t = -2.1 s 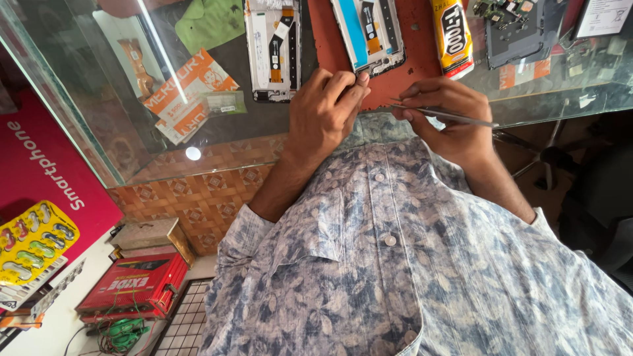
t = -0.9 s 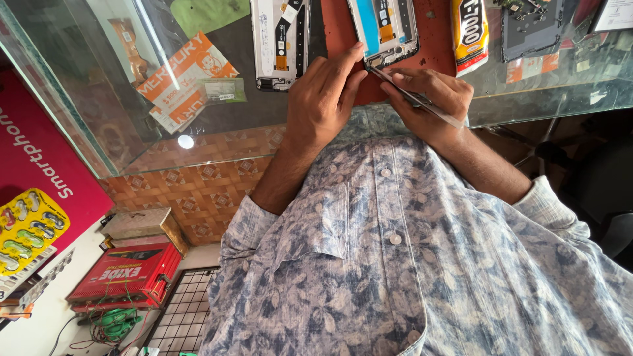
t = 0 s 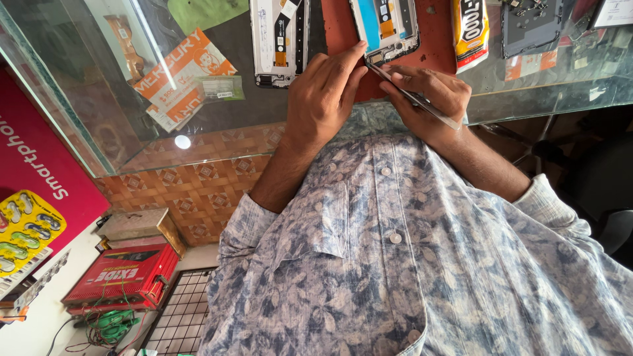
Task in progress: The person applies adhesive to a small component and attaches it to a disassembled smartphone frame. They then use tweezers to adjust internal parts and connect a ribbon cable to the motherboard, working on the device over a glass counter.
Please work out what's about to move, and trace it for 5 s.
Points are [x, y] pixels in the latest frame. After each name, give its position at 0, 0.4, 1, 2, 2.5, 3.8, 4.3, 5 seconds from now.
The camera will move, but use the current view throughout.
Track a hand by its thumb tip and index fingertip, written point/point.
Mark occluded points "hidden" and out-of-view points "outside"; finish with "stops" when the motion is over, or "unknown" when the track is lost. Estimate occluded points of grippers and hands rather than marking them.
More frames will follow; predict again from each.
right hand: [383, 84]/[399, 79] [385, 84]/[402, 83] [384, 83]/[400, 82] [392, 94]/[396, 88] [392, 93]/[398, 93] [393, 91]/[400, 88] [394, 90]/[399, 88] [398, 85]/[402, 78]

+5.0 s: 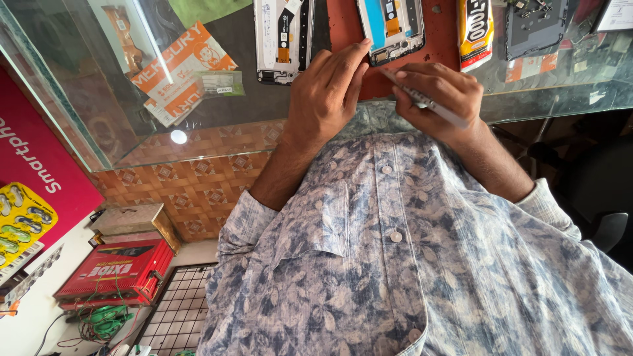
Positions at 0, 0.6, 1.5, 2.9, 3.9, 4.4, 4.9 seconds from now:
metal tweezers: [423, 98] [422, 94] [421, 94] [465, 76] [424, 111] [407, 111] [422, 124]
left hand: [365, 65]/[365, 40] [365, 65]/[365, 40] [364, 64]/[365, 38] [292, 57]/[292, 51] [365, 75]/[361, 62] [359, 76]/[355, 59] [228, 88]/[237, 77]
right hand: [400, 84]/[405, 77] [395, 81]/[405, 74] [394, 80]/[407, 75] [440, 67]/[445, 58] [400, 89]/[402, 78] [392, 89]/[391, 72] [407, 101]/[396, 56]

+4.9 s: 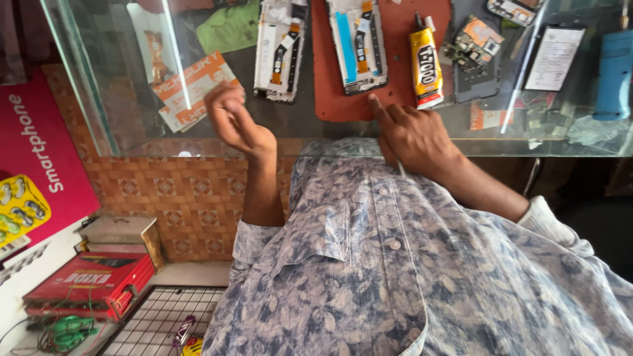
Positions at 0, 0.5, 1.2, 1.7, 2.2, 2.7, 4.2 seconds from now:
metal tweezers: [396, 153] [406, 143] [390, 152] [396, 141] [392, 142] [399, 138] [446, 137]
phone frame with white interior: [281, 48] [281, 48] [283, 47] [279, 44] [278, 51] [274, 51] [336, 64]
left hand: [230, 98]/[240, 92] [219, 73]/[221, 62] [270, 49]/[262, 55] [267, 55]/[260, 53] [273, 59]/[268, 52] [281, 72]/[267, 53] [331, 108]/[319, 74]
right hand: [384, 132]/[376, 93] [393, 127]/[395, 114] [373, 136]/[376, 128] [378, 131]/[381, 122] [377, 130]/[377, 120] [380, 127]/[389, 120] [425, 101]/[430, 95]

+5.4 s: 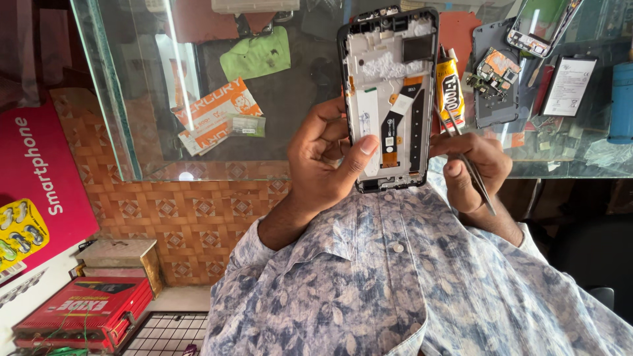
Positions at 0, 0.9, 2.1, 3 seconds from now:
metal tweezers: [467, 163] [449, 114] [431, 110] [423, 102]
phone frame with white interior: [390, 101] [292, 74] [303, 77] [348, 88]
phone frame with blue strip: [387, 73] [387, 73] [387, 94] [390, 93]
left hand: [367, 140]/[355, 103] [283, 86]/[277, 70] [289, 89]/[284, 71] [334, 117]/[327, 92]
right hand: [455, 162]/[440, 148] [423, 110]/[432, 97] [402, 103]/[419, 91] [432, 108]/[419, 81]

